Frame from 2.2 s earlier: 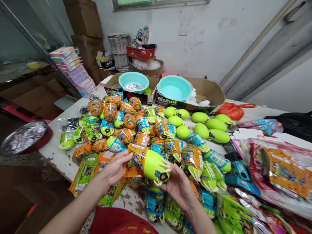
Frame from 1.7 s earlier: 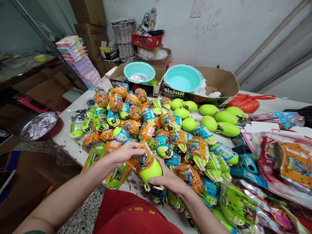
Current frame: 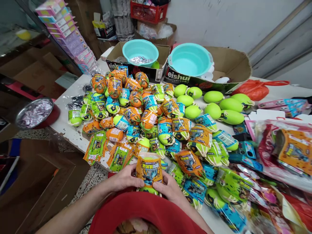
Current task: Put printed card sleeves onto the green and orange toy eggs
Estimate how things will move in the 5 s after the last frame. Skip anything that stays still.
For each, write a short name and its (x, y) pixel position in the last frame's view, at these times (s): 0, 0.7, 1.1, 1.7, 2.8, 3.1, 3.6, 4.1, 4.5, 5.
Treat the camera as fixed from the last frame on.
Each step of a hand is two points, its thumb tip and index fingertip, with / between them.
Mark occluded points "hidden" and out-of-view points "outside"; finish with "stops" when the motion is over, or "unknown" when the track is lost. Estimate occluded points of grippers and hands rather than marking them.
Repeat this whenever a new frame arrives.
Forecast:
green toy egg: (149, 184) (149, 165) (171, 118) (164, 115) stops
orange printed sleeve: (149, 170) (149, 170) (171, 113) (163, 112) stops
green toy egg: (193, 112) (193, 112) (193, 112) (193, 112) (193, 112) (193, 112) (193, 112) (197, 108) (176, 133) (156, 160)
green printed sleeve: (119, 157) (119, 157) (119, 157) (117, 157) (140, 152) (156, 145) (156, 127) (148, 126) (159, 131) (144, 148)
left hand: (144, 184)/(150, 167) (143, 176)/(149, 160) (120, 148)/(121, 149) (113, 154)/(114, 153) (135, 146)/(134, 150) (148, 138)/(150, 136) (152, 125)/(152, 121) (144, 126)/(142, 124) (157, 127)/(158, 127) (149, 140)/(152, 141)
right hand: (155, 184)/(149, 168) (154, 181)/(151, 163) (167, 121)/(170, 124) (165, 116)/(173, 110) (149, 149)/(153, 155) (166, 147)/(168, 149) (202, 101)/(209, 97) (198, 96)/(202, 98) (189, 122)/(185, 122) (163, 162)/(154, 149)

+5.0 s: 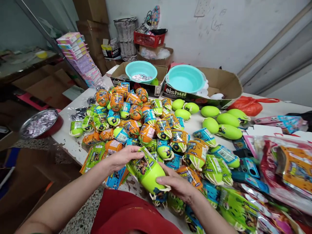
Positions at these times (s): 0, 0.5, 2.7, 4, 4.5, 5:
green toy egg: (154, 177) (148, 181) (192, 130) stops
green printed sleeve: (141, 163) (146, 164) (191, 126) stops
blue printed sleeve: (116, 178) (116, 178) (117, 171) (115, 173) (143, 167) (151, 151)
left hand: (146, 155)/(149, 156) (139, 157)/(141, 150) (113, 168)/(111, 171) (112, 167)/(112, 170) (141, 167)/(143, 167) (148, 149)/(144, 145)
right hand: (159, 179)/(151, 164) (153, 180)/(149, 166) (186, 133)/(193, 128) (116, 173)/(116, 173) (148, 166)/(147, 167) (215, 123)/(221, 121)

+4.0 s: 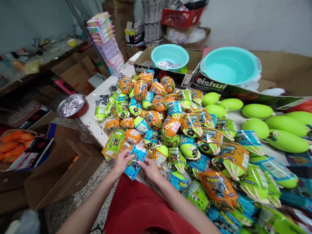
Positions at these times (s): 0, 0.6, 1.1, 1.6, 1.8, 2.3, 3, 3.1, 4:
green toy egg: (255, 128) (255, 128) (255, 128) (268, 117) (264, 129) (187, 172) (170, 180) (170, 179) (176, 198)
blue printed sleeve: (136, 162) (173, 163) (184, 147) (191, 142) (193, 140) (176, 156) (169, 165) (169, 165) (180, 177)
left hand: (133, 155)/(132, 158) (169, 163)/(169, 163) (178, 145)/(171, 140) unknown
right hand: (137, 162)/(136, 161) (176, 163)/(174, 164) (275, 126)/(285, 125) (257, 117)/(283, 112) (281, 120)/(292, 115) (215, 164)/(195, 158) (174, 188)/(172, 157) (173, 188)/(172, 157) (185, 191)/(174, 175)

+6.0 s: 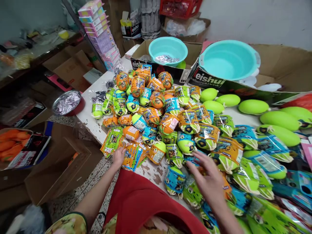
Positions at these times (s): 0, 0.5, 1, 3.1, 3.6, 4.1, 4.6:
green toy egg: (283, 135) (283, 135) (283, 135) (289, 121) (194, 184) (170, 184) (170, 179)
orange printed sleeve: (129, 156) (128, 153) (129, 154) (166, 137) (170, 160) (158, 163) (168, 162)
left hand: (125, 149)/(125, 151) (124, 148)/(125, 152) (125, 147)/(126, 151) (173, 128)/(171, 124) (181, 154)/(185, 156) (172, 160)/(176, 164) (173, 152)/(174, 139)
right hand: (190, 163)/(192, 154) (148, 164)/(147, 159) (137, 172)/(133, 158) (293, 121)/(300, 115) (228, 202)/(205, 171) (192, 206)/(171, 171) (185, 190)/(174, 160)

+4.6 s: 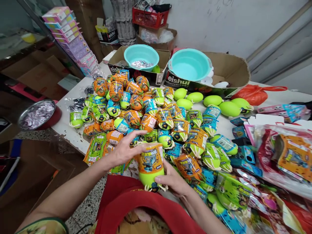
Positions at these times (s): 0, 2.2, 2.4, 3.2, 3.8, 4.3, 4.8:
green toy egg: (152, 174) (232, 131) stops
orange printed sleeve: (150, 159) (232, 126) stops
green toy egg: (184, 104) (184, 104) (184, 104) (184, 104) (184, 104) (183, 102) (170, 140)
green printed sleeve: (117, 168) (117, 159) (131, 161) (152, 152) (142, 126) (140, 129) (147, 133)
left hand: (144, 148)/(147, 136) (114, 156)/(113, 159) (126, 156)/(125, 160) (149, 146)/(148, 145) (139, 124)/(139, 121) (134, 128)/(132, 127) (144, 130)/(147, 129)

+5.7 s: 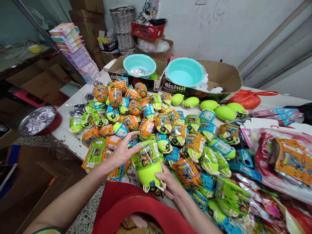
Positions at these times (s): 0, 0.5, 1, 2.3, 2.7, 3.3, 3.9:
green toy egg: (150, 173) (147, 186) (145, 175) hidden (202, 131) stops
green printed sleeve: (146, 155) (149, 165) (145, 179) hidden (202, 125) stops
orange printed sleeve: (115, 173) (115, 173) (115, 173) (115, 173) (98, 159) (100, 162) hidden
left hand: (142, 148)/(142, 138) (145, 178)/(152, 168) (141, 190)/(148, 177) (111, 162)/(109, 165) (109, 161)/(110, 164) (113, 165)/(113, 166) (107, 162)/(106, 165)
right hand: (156, 174)/(148, 160) (156, 174)/(148, 165) (151, 190)/(145, 176) unknown

